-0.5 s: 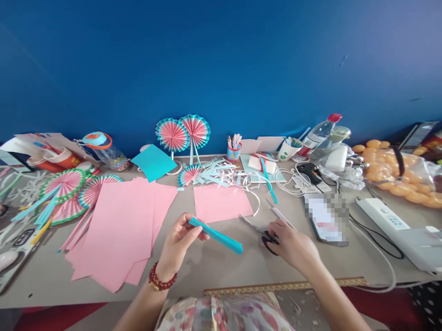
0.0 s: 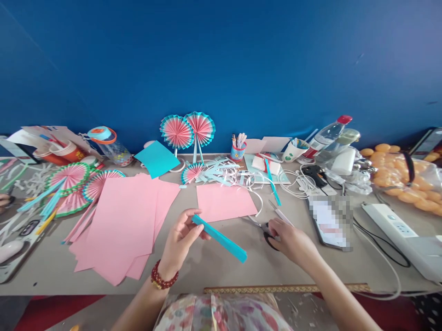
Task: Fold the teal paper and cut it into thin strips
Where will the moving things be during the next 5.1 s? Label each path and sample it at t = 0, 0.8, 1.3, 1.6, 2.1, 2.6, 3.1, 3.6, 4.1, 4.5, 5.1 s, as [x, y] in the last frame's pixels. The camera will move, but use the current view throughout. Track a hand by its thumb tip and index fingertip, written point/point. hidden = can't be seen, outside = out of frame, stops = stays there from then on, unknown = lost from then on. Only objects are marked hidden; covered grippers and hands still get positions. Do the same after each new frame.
folded teal paper strip: [220, 239] [222, 231] [221, 228] [220, 228] [217, 239] [218, 238] [222, 240] [220, 236] [219, 235] [217, 234] [215, 233]
left hand: [201, 224]/[200, 214] [204, 223]/[204, 219] [203, 223]/[202, 226] [204, 229]/[205, 220] [206, 238]/[207, 235] [217, 233]/[221, 225] [214, 237]/[225, 238] [208, 237]/[216, 234] [207, 235]/[212, 235] [209, 235]/[209, 237] [209, 232]/[207, 235]
right hand: [271, 236]/[275, 237] [231, 238]/[228, 225] [233, 230]/[230, 225] [233, 229]/[230, 226] [224, 244]/[224, 240] [213, 249]/[221, 244] [232, 240]/[226, 233] [229, 238]/[224, 237] [229, 237]/[227, 240] [227, 236]/[228, 238] [220, 236]/[220, 234]

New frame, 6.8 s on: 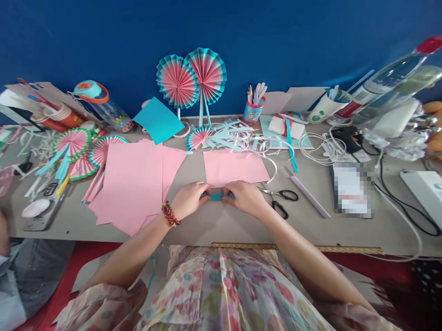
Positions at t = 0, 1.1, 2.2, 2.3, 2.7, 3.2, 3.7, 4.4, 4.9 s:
left hand: [207, 196]/[209, 196] [201, 196]/[198, 194] [215, 221]/[216, 200] [216, 222]/[217, 200] [207, 218]/[210, 200] [219, 216]/[221, 201] [218, 216]/[222, 200] [223, 221]/[226, 200] [226, 223]/[227, 200]
right hand: [224, 197]/[226, 196] [224, 197]/[226, 196] [224, 197]/[227, 197] [224, 197]/[227, 197] [224, 197]/[226, 197] [224, 197]/[227, 197] [239, 197]/[236, 197] [240, 197]/[237, 195] [248, 201]/[239, 195]

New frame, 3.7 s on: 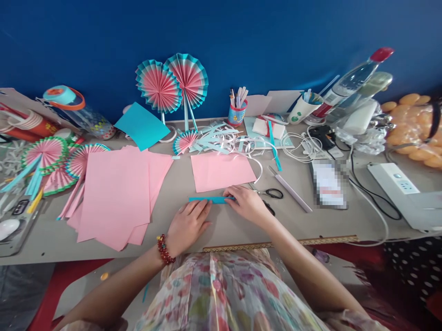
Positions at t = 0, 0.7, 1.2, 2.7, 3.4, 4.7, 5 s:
folded teal paper strip: [212, 200] [212, 200] [212, 200] [212, 200] [217, 202] [216, 210] [219, 208]
left hand: [208, 220]/[212, 204] [214, 224]/[216, 203] [217, 226]/[217, 203] [202, 224]/[202, 203] [200, 205]/[204, 195] [217, 214]/[209, 217] [220, 219]/[211, 224]
right hand: [228, 199]/[225, 199] [229, 199]/[226, 197] [236, 202]/[228, 197] [241, 213]/[233, 203] [242, 209]/[233, 204] [223, 203]/[224, 202] [227, 198]/[228, 203]

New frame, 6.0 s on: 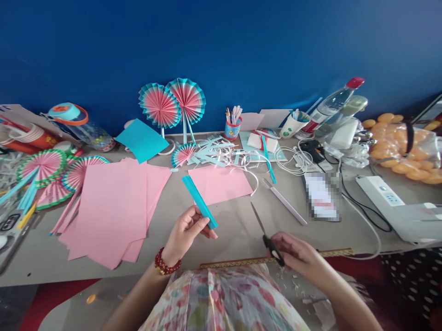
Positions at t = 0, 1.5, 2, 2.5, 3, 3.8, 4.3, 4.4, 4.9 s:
black-handled scissors: [267, 239] [227, 244] [227, 245] [226, 246] [225, 244] stops
right hand: [274, 249]/[271, 248] [233, 262]/[229, 251] [231, 261]/[229, 252] [229, 264]/[230, 254] [226, 262]/[230, 253] [223, 260]/[231, 252] stops

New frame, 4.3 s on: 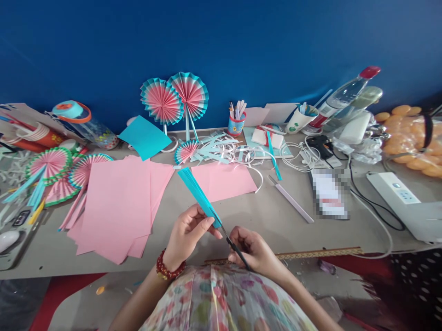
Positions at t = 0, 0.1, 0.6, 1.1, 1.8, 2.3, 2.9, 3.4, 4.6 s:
folded teal paper strip: [200, 197] [200, 197] [200, 196] [203, 199] [202, 200] [202, 203] [204, 207] [205, 208] [210, 211]
left hand: [213, 216]/[212, 220] [213, 216]/[212, 220] [209, 213]/[211, 220] [212, 215]/[213, 224] [212, 216]/[212, 224] [204, 213]/[206, 216] [207, 215]/[207, 222] [208, 215]/[209, 222] [213, 219]/[213, 225]

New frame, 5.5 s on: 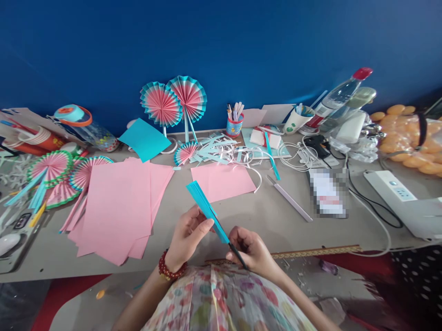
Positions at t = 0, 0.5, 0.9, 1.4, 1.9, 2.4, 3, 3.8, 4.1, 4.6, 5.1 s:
folded teal paper strip: [209, 211] [209, 214] [209, 214] [210, 215] [212, 217] [213, 217] [213, 217] [211, 218] [212, 220] [215, 227] [218, 223]
left hand: [211, 217]/[213, 219] [207, 213]/[208, 218] [207, 213]/[209, 220] [207, 214]/[208, 220] [210, 216]/[210, 223] [209, 215]/[209, 222] [212, 217]/[211, 224] [202, 210]/[205, 211] [203, 209]/[203, 213] [207, 209]/[204, 214] [208, 209]/[207, 212]

